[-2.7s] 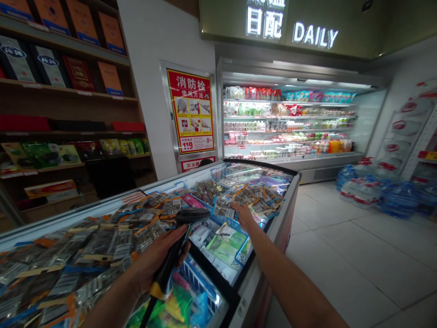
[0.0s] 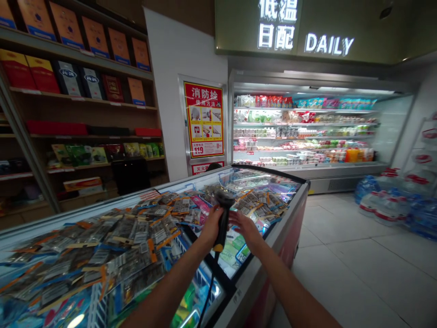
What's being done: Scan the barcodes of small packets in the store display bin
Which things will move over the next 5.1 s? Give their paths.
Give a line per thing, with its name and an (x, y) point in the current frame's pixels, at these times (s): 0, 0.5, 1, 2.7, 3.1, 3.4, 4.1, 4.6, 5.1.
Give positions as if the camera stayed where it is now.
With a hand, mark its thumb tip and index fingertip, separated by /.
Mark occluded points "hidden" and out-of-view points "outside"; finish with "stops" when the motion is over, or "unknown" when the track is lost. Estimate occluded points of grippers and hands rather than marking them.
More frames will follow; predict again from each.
black and yellow barcode scanner: (223, 219) (269, 227) (254, 231) (245, 227) (251, 229) (250, 230) (261, 215) (241, 211) (239, 218)
small orange-edged snack packet: hidden (225, 217) (221, 206) (219, 207) (221, 205) (219, 206) (223, 206) hidden hidden
left hand: (223, 210)/(225, 207) (230, 218)/(216, 210) (223, 212)/(219, 201) (220, 210)/(216, 201) (221, 210)/(219, 200) (221, 210)/(218, 200) (223, 209)/(220, 205) (206, 211)/(207, 205) (209, 219)/(203, 215)
right hand: (235, 212)/(230, 213) (267, 214)/(265, 218) (247, 215)/(247, 221) (239, 206)/(237, 214) (246, 207)/(240, 214) (245, 207)/(238, 215) (257, 199)/(254, 205) (237, 196)/(237, 203) (236, 202)/(234, 210)

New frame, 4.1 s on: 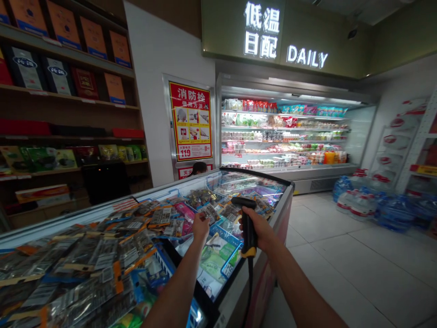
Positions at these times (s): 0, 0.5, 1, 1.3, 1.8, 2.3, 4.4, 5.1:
black and yellow barcode scanner: (247, 225) (226, 221) (225, 229) (219, 230) (215, 235) (220, 237) (234, 232) (222, 238)
small blue-edged snack packet: hidden hidden (186, 226) (192, 215) (188, 217) (189, 217) hidden hidden
small clear orange-topped snack packet: hidden (161, 218) (161, 218) (161, 218) (161, 218) (161, 218) hidden (171, 207)
left hand: (209, 218)/(205, 213) (190, 221)/(191, 214) (193, 230)/(186, 226) (192, 224)/(190, 220) (190, 223)/(189, 219) (189, 223)/(189, 219) unknown
right hand: (243, 208)/(240, 214) (222, 204)/(222, 212) (221, 212)/(219, 220) (218, 211)/(213, 219) (214, 212)/(207, 223) (217, 211)/(210, 222) (230, 212)/(226, 220) (218, 214)/(212, 225)

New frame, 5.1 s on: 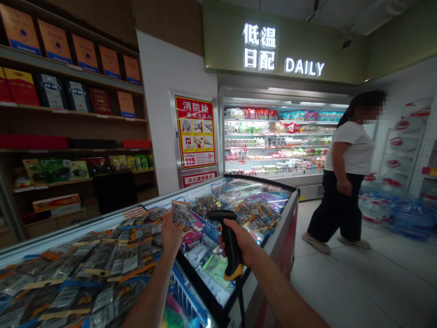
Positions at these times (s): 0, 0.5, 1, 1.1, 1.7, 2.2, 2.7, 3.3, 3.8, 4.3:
black and yellow barcode scanner: (230, 242) (225, 246) (243, 236) (254, 229) (261, 231) (243, 238) (244, 239) (235, 244) (231, 240) (233, 238)
small clear orange-topped snack packet: (180, 213) (189, 212) (195, 214) (209, 212) (235, 211) hidden hidden hidden hidden hidden
small clear dark snack packet: hidden hidden hidden hidden hidden hidden (186, 224) (200, 220) (202, 220) (205, 221)
left hand: (181, 222)/(176, 210) (190, 224)/(185, 210) (197, 223)/(192, 211) (214, 221)/(207, 209) (232, 218)/(228, 206) (196, 232)/(196, 232) (192, 233)/(186, 229) (201, 227)/(193, 211) (203, 230)/(196, 211) (204, 231)/(202, 217)
right hand: (225, 220)/(220, 230) (220, 221)/(215, 233) (238, 215)/(235, 224) (250, 212)/(248, 220) (258, 213)/(256, 221) (239, 218)/(236, 227) (239, 219)/(237, 227) (231, 221)/(227, 231) (228, 217)/(223, 226) (230, 215)/(225, 226)

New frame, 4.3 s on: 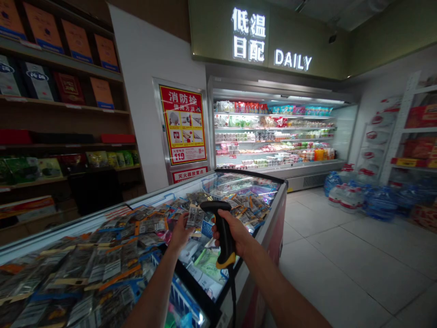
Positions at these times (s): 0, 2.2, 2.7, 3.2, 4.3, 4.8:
black and yellow barcode scanner: (223, 233) (229, 239) (225, 241) (222, 240) (241, 227) (245, 228)
small clear dark snack packet: hidden (196, 222) (188, 224) (178, 214) (202, 213) (219, 209)
left hand: (194, 228)/(192, 213) (195, 230)/(191, 219) (195, 232)/(191, 227) (191, 222)/(192, 222) (205, 221)/(204, 216) (219, 216)/(217, 206)
right hand: (220, 210)/(215, 221) (223, 217)/(221, 227) (219, 220)/(217, 230) (216, 218)/(213, 228) (236, 208)/(234, 217) (240, 210)/(239, 218)

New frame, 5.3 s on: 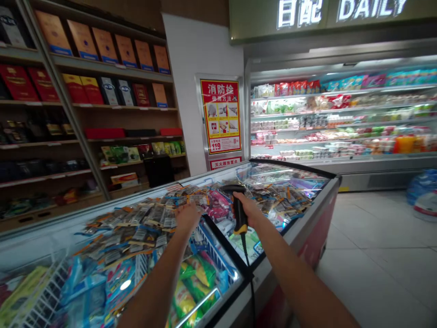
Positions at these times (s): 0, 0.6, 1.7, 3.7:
black and yellow barcode scanner: (238, 208) (238, 211) (252, 213) (261, 213)
small clear barcoded snack packet: hidden (200, 205) (220, 198) hidden
left hand: (201, 210)/(196, 205) (198, 210)/(201, 202) (216, 205)/(216, 195) (224, 198)/(223, 194)
right hand: (234, 194)/(233, 201) (237, 197)/(232, 204) (247, 194)/(243, 203) (257, 195)/(253, 203)

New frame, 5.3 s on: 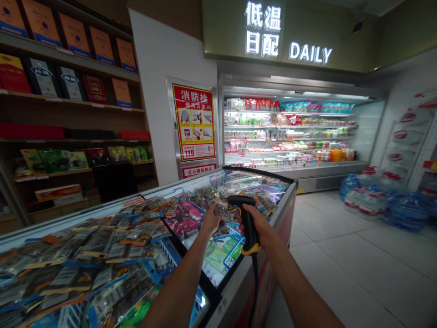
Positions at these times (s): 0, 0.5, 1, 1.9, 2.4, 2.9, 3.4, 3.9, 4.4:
black and yellow barcode scanner: (248, 224) (258, 223) (242, 225) (203, 231) (210, 226) (217, 226) (216, 224) (234, 216) (224, 210)
small clear brown snack packet: hidden hidden hidden (144, 280) (149, 269) (191, 204) (192, 211) (214, 208) hidden
right hand: (243, 205)/(240, 214) (254, 205)/(250, 212) (238, 208)/(236, 216) (196, 219)/(194, 219) (202, 217)/(198, 218) (213, 208)/(209, 216) (212, 205)/(209, 214) (231, 201)/(229, 207) (224, 196)/(219, 201)

